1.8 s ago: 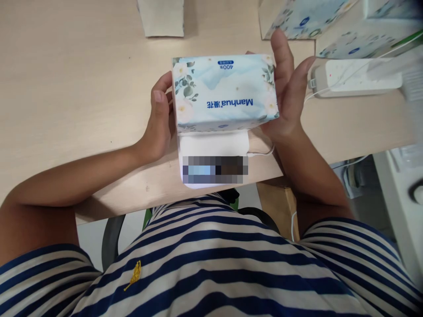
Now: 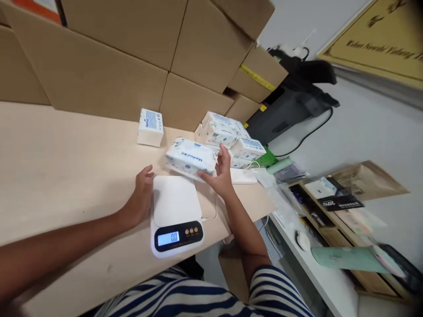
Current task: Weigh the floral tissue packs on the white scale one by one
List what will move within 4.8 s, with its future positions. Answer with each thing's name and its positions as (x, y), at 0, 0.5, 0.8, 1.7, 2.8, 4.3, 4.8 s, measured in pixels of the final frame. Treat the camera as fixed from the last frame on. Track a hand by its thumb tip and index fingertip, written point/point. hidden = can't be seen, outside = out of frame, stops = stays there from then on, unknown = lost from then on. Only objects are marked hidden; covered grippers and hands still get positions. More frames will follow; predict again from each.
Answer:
floral Manhua tissue pack: (192, 159) (182, 134) (186, 132) (190, 134) (198, 139) stops
right hand: (196, 173)/(215, 145) (181, 132)/(190, 128) (180, 139)/(183, 127) (186, 140)/(189, 129) (176, 129)/(182, 124) (203, 197)/(185, 157) (215, 173)/(196, 150)

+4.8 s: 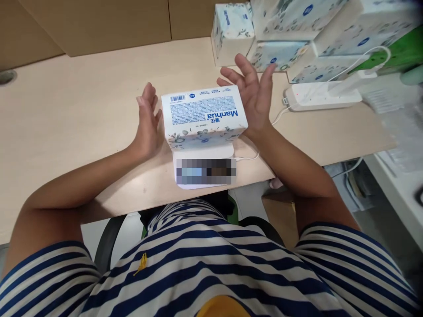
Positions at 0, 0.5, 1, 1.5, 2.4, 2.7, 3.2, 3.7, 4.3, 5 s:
floral Manhua tissue pack: (204, 116) (204, 116) (204, 116) (204, 116) (192, 119) (209, 81) outside outside outside outside
right hand: (248, 81)/(219, 51) (261, 58)/(238, 69) (270, 54)/(242, 66) (268, 65)/(240, 67) (203, 152)/(211, 85) (213, 107)/(235, 55) (208, 22)/outside (209, 16)/outside (200, 64)/(208, 26) (208, 90)/(204, 82)

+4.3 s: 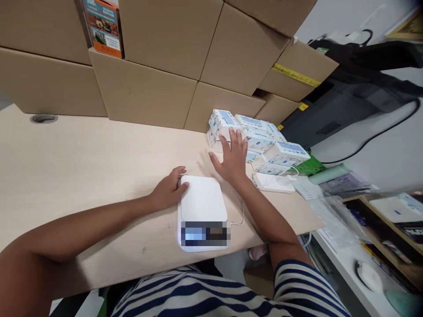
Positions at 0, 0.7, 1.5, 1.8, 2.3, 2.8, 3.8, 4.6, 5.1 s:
floral Manhua tissue pack: (224, 124) (224, 124) (224, 124) (224, 124) (224, 124) (222, 126) (222, 126) (216, 184) (216, 184)
left hand: (188, 182)/(184, 168) (188, 179)/(185, 169) (192, 182)/(189, 169) (191, 182)/(188, 169) (189, 182)/(187, 171) (187, 185)/(187, 172) (188, 185)/(187, 172) (180, 171)/(188, 170) (185, 172)/(195, 170)
right hand: (211, 152)/(217, 136) (216, 168)/(212, 161) (228, 174)/(225, 165) (222, 173)/(219, 167) (238, 143)/(235, 135) (213, 118)/(226, 115) (213, 128)/(222, 107) (252, 180)/(221, 162) (255, 186)/(229, 169)

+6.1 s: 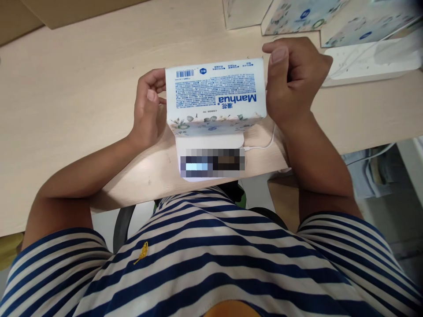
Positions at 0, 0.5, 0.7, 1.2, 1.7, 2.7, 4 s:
floral Manhua tissue pack: (246, 13) (246, 13) (246, 13) (246, 13) (246, 13) (246, 13) outside
floral Manhua tissue pack: (216, 95) (216, 95) (216, 95) (215, 104) (30, 60) outside outside
right hand: (285, 48)/(257, 54) (285, 46)/(258, 51) (285, 47)/(259, 52) (271, 54)/(253, 57) (258, 65)/(246, 67) (281, 32)/(260, 36) (249, 50)/(228, 62)

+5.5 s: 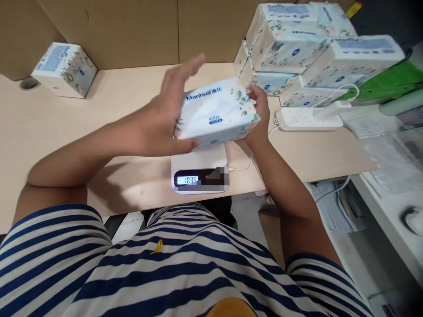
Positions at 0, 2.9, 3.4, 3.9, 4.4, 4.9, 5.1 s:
floral Manhua tissue pack: (217, 113) (202, 122) stops
left hand: (194, 153)/(209, 62) (176, 165)/(173, 114) (174, 164)/(173, 116) (173, 164)/(169, 112) (168, 161)/(166, 111) (168, 163)/(168, 111) (172, 165)/(167, 111)

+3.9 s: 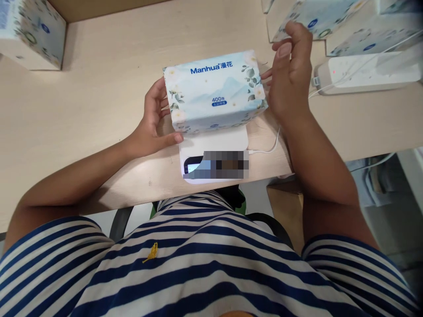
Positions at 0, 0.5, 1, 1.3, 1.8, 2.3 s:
floral Manhua tissue pack: (215, 91) (215, 91) (215, 91) (215, 91) (167, 105) outside
left hand: (179, 150)/(167, 80) (173, 147)/(162, 78) (173, 150)/(166, 79) (178, 152)/(164, 78) (158, 152)/(123, 88) outside
right hand: (286, 47)/(279, 29) (286, 45)/(280, 26) (287, 47)/(278, 27) (286, 47)/(279, 26) (270, 62)/(270, 41) (274, 60)/(275, 32)

